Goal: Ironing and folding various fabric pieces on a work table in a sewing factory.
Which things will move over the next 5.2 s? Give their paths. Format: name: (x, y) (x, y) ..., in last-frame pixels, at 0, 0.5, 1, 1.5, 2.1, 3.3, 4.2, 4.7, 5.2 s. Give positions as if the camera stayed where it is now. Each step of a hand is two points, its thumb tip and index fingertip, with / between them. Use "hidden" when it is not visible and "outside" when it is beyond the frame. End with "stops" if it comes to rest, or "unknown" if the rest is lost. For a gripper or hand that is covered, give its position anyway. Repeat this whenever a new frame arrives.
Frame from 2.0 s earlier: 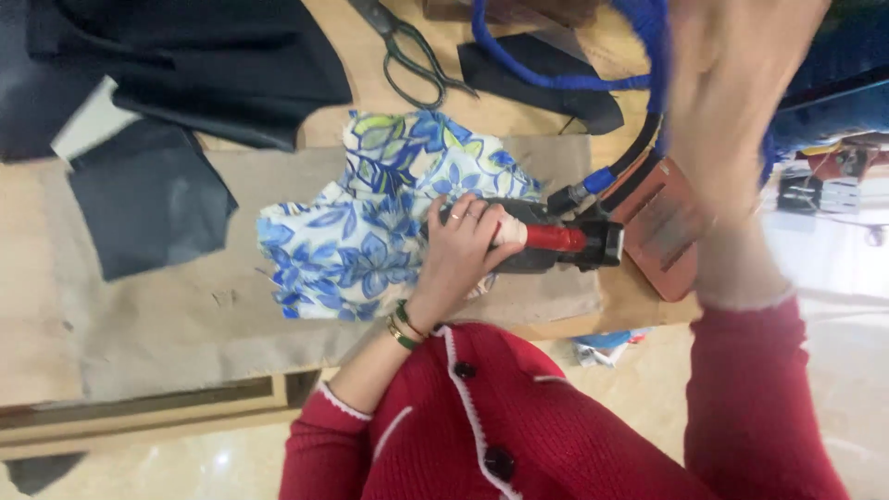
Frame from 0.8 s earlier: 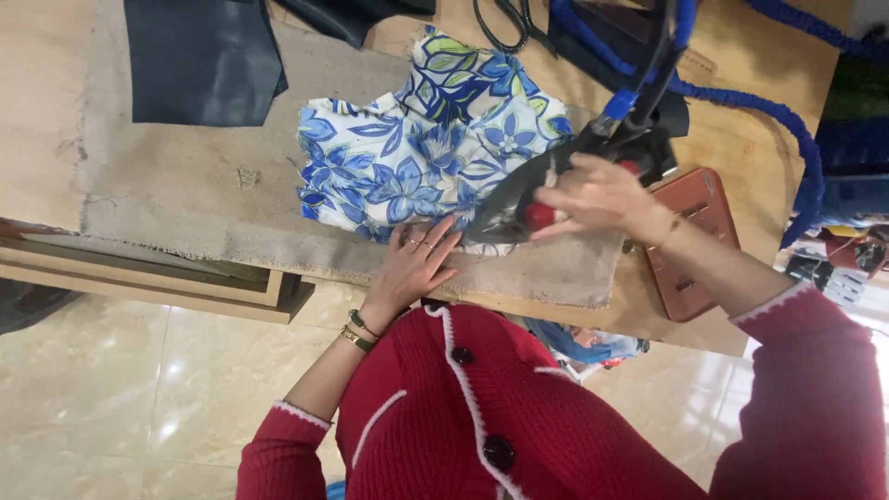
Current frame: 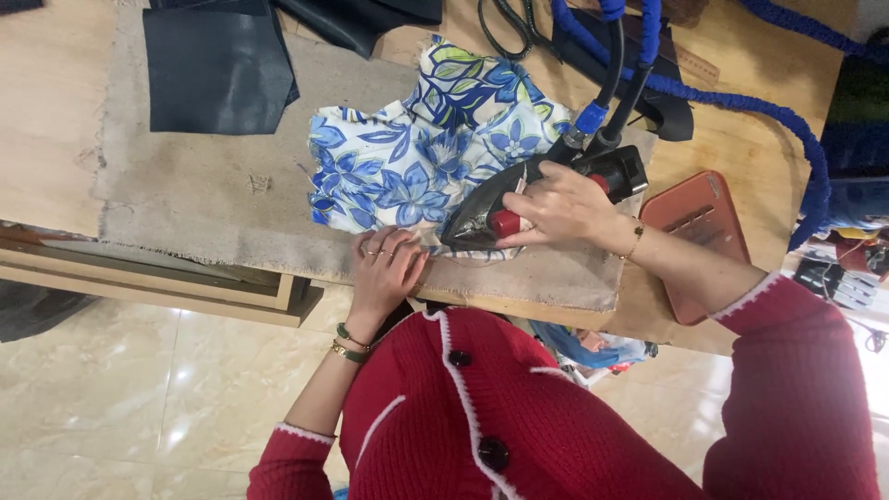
steam iron with red handle: (539, 203) (538, 202) (539, 202) (538, 202) (538, 201) (626, 245) (714, 260) (721, 253) (721, 253)
blue floral cloth: (433, 153) (433, 153) (433, 153) (433, 153) (433, 153) (433, 153) (448, 145) (363, 46) (331, 43)
black leather pocket piece with rounded corner: hidden hidden hidden hidden hidden hidden (471, 218) (471, 218) (474, 147)
left hand: (424, 251)/(416, 250) (425, 250)/(416, 251) (425, 251)/(416, 252) (428, 250)/(419, 251) (427, 251)/(419, 251) (444, 261)/(445, 244) (467, 175)/(467, 173) (237, 7)/outside (454, 227)/(458, 223)
right hand: (499, 247)/(520, 209) (500, 249)/(510, 206) (499, 244)/(516, 210) (498, 243)/(514, 208) (499, 246)/(511, 206) (606, 273)/(584, 251) (701, 282)/(713, 234) (602, 253)/(605, 222) (502, 238)/(494, 223)

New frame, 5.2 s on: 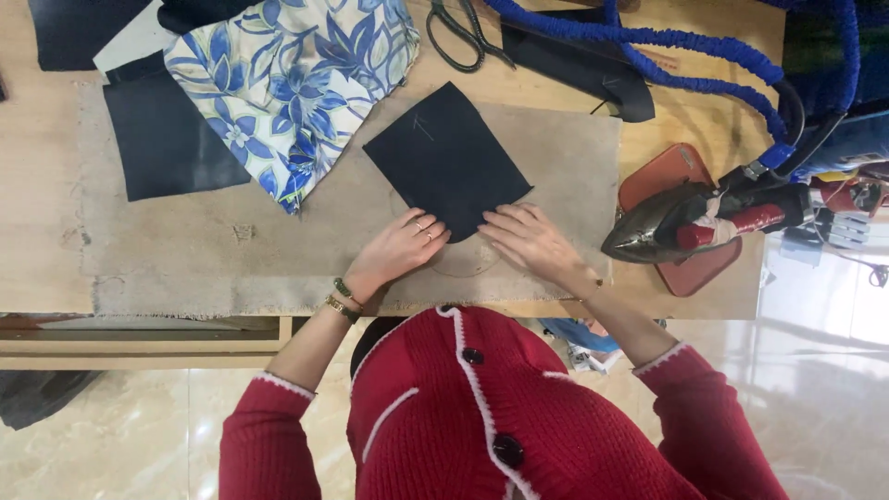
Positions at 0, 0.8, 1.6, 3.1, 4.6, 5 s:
black leather pocket piece with rounded corner: (447, 160) (443, 152) (460, 182) (476, 186) stops
left hand: (441, 240)/(445, 235) (427, 206)/(435, 200) (440, 152)/(453, 143) (471, 126)/(462, 123) (527, 205)/(546, 176) (534, 217)/(542, 177)
right hand: (490, 242)/(480, 230) (515, 189)/(518, 166) (529, 216)/(515, 216) (544, 150)/(549, 149) (523, 242)/(523, 246) (521, 236)/(525, 264)

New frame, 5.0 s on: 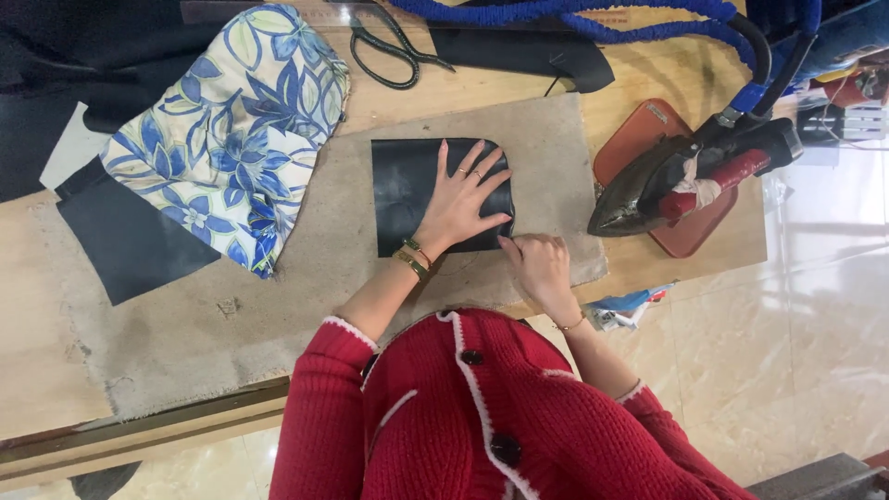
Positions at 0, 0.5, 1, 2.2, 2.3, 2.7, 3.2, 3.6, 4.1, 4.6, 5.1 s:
left hand: (512, 216)/(509, 174) (503, 194)/(511, 174) (515, 209)/(511, 175) (513, 204)/(509, 175) (514, 204)/(510, 175) (505, 210)/(506, 172) (510, 223)/(507, 173) (514, 227)/(507, 174) (480, 184)/(467, 142) (395, 166)/(368, 125) (348, 159)/(334, 135)
right hand: (502, 238)/(514, 264) (507, 243)/(507, 241) (509, 239)/(509, 259) (504, 258)/(508, 241) (507, 266)/(504, 247) (519, 241)/(517, 232) (507, 258)/(510, 250) (516, 252)/(513, 239) (492, 238)/(493, 169) stops

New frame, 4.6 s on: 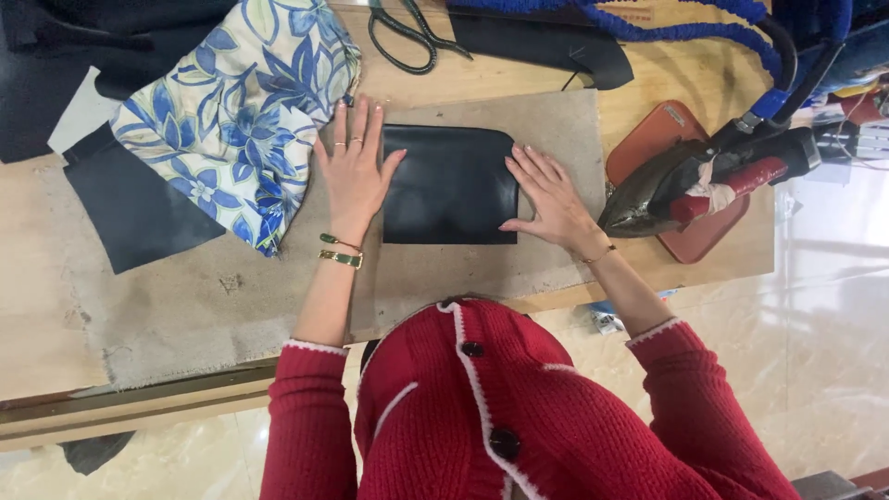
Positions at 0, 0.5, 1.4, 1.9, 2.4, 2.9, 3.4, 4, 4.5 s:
steam iron with red handle: (700, 186) (700, 186) (700, 186) (700, 186) (700, 186) (698, 184) (591, 191) (490, 141) (469, 132)
blue floral cloth: (243, 119) (245, 120) (301, 125) (451, 180) (456, 179) (448, 182) stops
left hand: (406, 150)/(381, 107) (359, 139)/(345, 115) (333, 127)/(343, 152) (500, 221)/(505, 203) (516, 250)/(515, 225) (516, 269)/(513, 224) (519, 271)/(513, 229) stops
right hand: (498, 230)/(504, 159) (502, 229)/(508, 161) (503, 243)/(511, 167) (514, 239)/(513, 179) (519, 243)/(525, 182) (700, 197)/(711, 174) (580, 168)/(600, 128) (445, 132)/(478, 103) (426, 118)/(453, 85)

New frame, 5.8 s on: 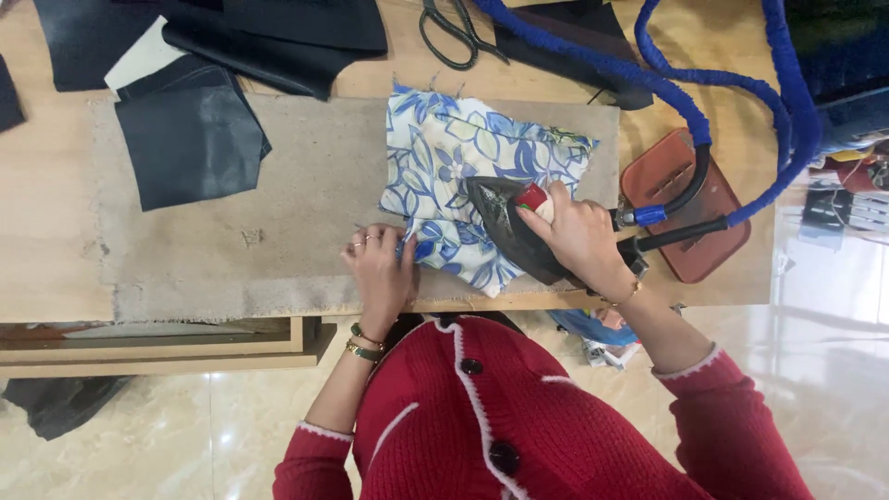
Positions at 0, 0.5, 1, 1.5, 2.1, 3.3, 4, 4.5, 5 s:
steam iron with red handle: (545, 229) (528, 177) (493, 137) (499, 141) (532, 155) (525, 227) (508, 201) (488, 169) (522, 213)
blue floral cloth: (475, 187) (472, 186) (462, 197) (465, 198) (467, 204) (470, 197) stops
left hand: (416, 240)/(401, 239) (412, 247)/(404, 257) (394, 286)/(391, 301) (475, 325)/(468, 297) (523, 288)/(527, 291) (396, 212)/(384, 215) (391, 213)/(384, 206) (392, 223)/(391, 220) (417, 215)/(415, 210)
right hand: (521, 213)/(553, 199) (506, 147)/(543, 141) (457, 104)/(485, 77) (462, 124)/(490, 110) (495, 128)/(528, 119) (495, 249)/(519, 217) (469, 202)/(497, 174) (446, 164)/(479, 141) (487, 221)/(523, 196)

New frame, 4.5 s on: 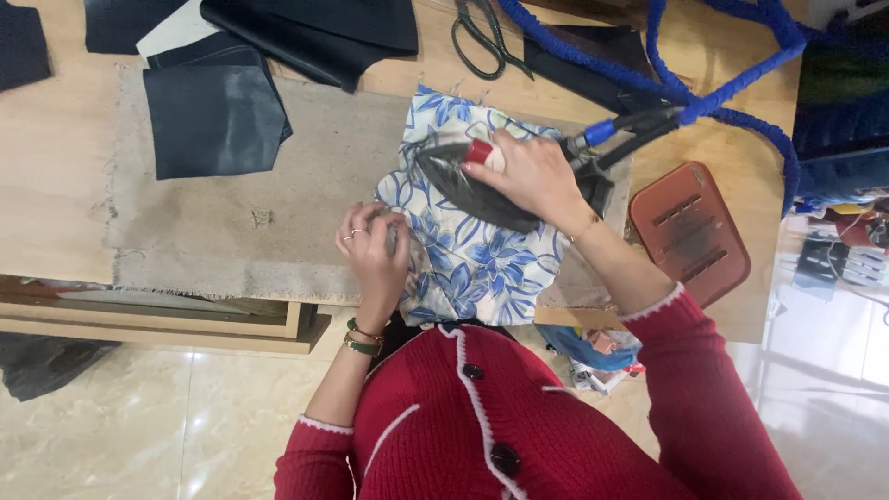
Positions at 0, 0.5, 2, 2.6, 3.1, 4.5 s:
steam iron with red handle: (503, 181) (531, 228) (530, 220) (523, 235) (522, 151) (554, 185)
left hand: (402, 223)/(401, 220) (427, 218)/(426, 213) (429, 225)/(425, 212) (411, 226)/(407, 218) (415, 235)/(410, 226) (410, 244)/(404, 235)
right hand: (463, 171)/(497, 153) (496, 231)/(534, 211) (497, 212)/(522, 196) (486, 245)/(514, 219) (479, 132)/(517, 110) (517, 172)/(550, 156)

